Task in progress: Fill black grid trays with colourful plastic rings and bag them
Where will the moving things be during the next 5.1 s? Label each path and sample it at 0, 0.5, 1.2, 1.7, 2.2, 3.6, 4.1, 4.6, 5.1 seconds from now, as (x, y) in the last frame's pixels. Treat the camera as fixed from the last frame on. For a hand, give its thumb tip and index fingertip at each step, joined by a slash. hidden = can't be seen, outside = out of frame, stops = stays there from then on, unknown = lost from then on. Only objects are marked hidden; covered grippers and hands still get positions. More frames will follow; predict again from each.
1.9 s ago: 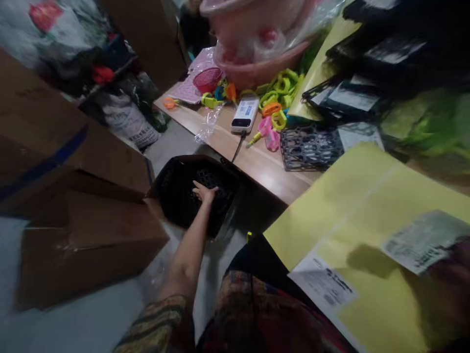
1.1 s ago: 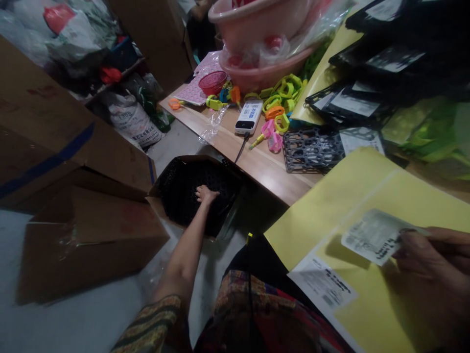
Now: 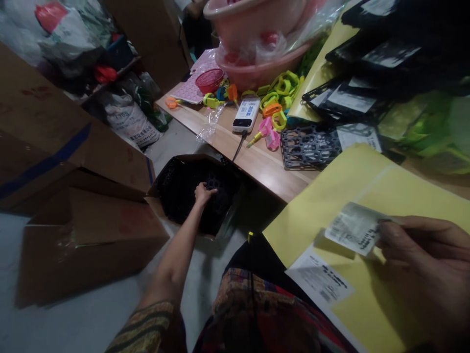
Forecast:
white printed label: (355, 228) (257, 200) (270, 186) (439, 7) outside stops
black grid tray: (211, 186) (205, 176) (243, 166) outside outside stops
white printed label: (323, 279) (323, 279) (323, 279) (323, 279) (337, 287) hidden hidden hidden (243, 209)
black grid tray: hidden hidden hidden hidden hidden (213, 196) (213, 196) (197, 189) (237, 193)
yellow backing sheet: (375, 196) (375, 196) (375, 196) (375, 196) (371, 235) (379, 249) (355, 224) stops
left hand: (212, 184)/(207, 183) (206, 183)/(206, 187) (269, 191)/(247, 180) (296, 224)/(280, 201) (317, 257)/(305, 236) (304, 232)/(298, 210) (212, 198)/(196, 188) (182, 189)/(199, 185) (216, 194)/(235, 190)
right hand: (377, 225)/(389, 223) (266, 188)/(274, 189) (278, 185)/(295, 173) outside (339, 275)/(344, 275) unknown

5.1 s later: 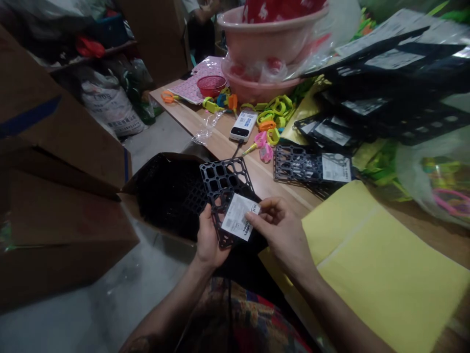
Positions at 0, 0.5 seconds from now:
white printed label: (240, 216) (248, 208)
black grid tray: (230, 199) (229, 188)
left hand: (213, 199)/(230, 196) (248, 211)/(226, 188)

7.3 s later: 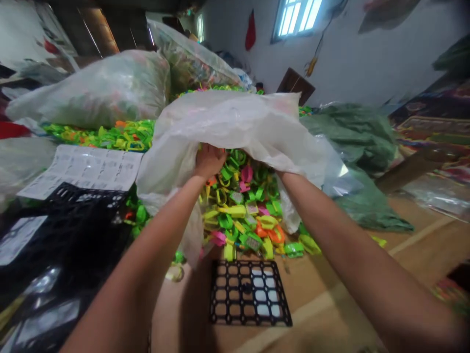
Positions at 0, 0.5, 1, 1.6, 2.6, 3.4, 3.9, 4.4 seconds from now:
white printed label: (266, 295) (266, 295) (266, 295) outside outside stops
black grid tray: (250, 292) (250, 292) (250, 292) (234, 340) outside stops
white woven sack of rings: (231, 132) (235, 150) (233, 176) (233, 176) (233, 176) (241, 155) (236, 138) (241, 159)
green plastic ring: hidden (250, 278) (250, 278) (250, 278) outside outside stops
left hand: (225, 154)/(215, 141) (227, 188)/(229, 175) (241, 269)/(236, 268) outside/(193, 352) outside/(178, 338) (202, 235)/(198, 228) (203, 205)/(201, 198) (181, 247)/(195, 240)

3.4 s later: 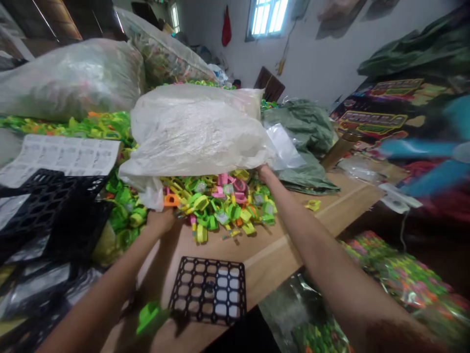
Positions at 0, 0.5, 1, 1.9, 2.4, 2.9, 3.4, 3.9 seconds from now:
yellow plastic ring with grey face: hidden hidden hidden hidden hidden (261, 198) (216, 217) (200, 253)
yellow plastic ring: hidden hidden hidden hidden hidden hidden (138, 262) (127, 242)
left hand: (181, 211)/(178, 207) (183, 189)/(181, 184) (162, 220)/(175, 216) (171, 244)/(173, 239) (166, 245)/(161, 244) unknown

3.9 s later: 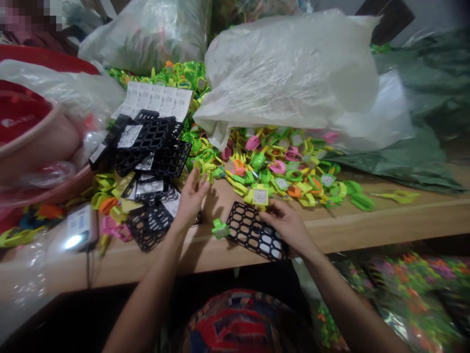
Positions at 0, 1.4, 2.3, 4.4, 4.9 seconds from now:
green plastic ring: (220, 229) (237, 239) (209, 224) hidden hidden
yellow plastic ring with grey face: (258, 197) (247, 225) (215, 217) hidden hidden
left hand: (213, 183)/(202, 168) (245, 242)/(233, 213) (226, 217)/(222, 209) (249, 194)/(245, 197) (251, 188)/(249, 190)
right hand: (259, 213)/(257, 206) (247, 237)/(241, 235) (271, 195)/(270, 198) (367, 146)/(366, 139) (358, 162)/(356, 160)

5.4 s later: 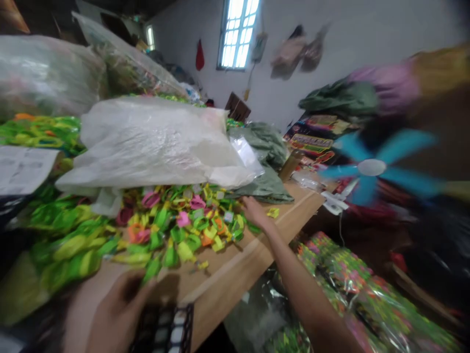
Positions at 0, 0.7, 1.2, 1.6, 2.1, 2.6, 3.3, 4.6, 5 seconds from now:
green plastic ring with grey face: (253, 227) (134, 296) (122, 318) (121, 322) (129, 319) (124, 318) (117, 309) (108, 306) outside
right hand: (244, 208)/(239, 204) (157, 301)/(150, 289) (137, 336)/(129, 329) (143, 333)/(137, 319) (148, 331)/(141, 322) (142, 329)/(142, 323) (101, 346)/(105, 349) (116, 329)/(95, 336) (152, 281)/(149, 283)

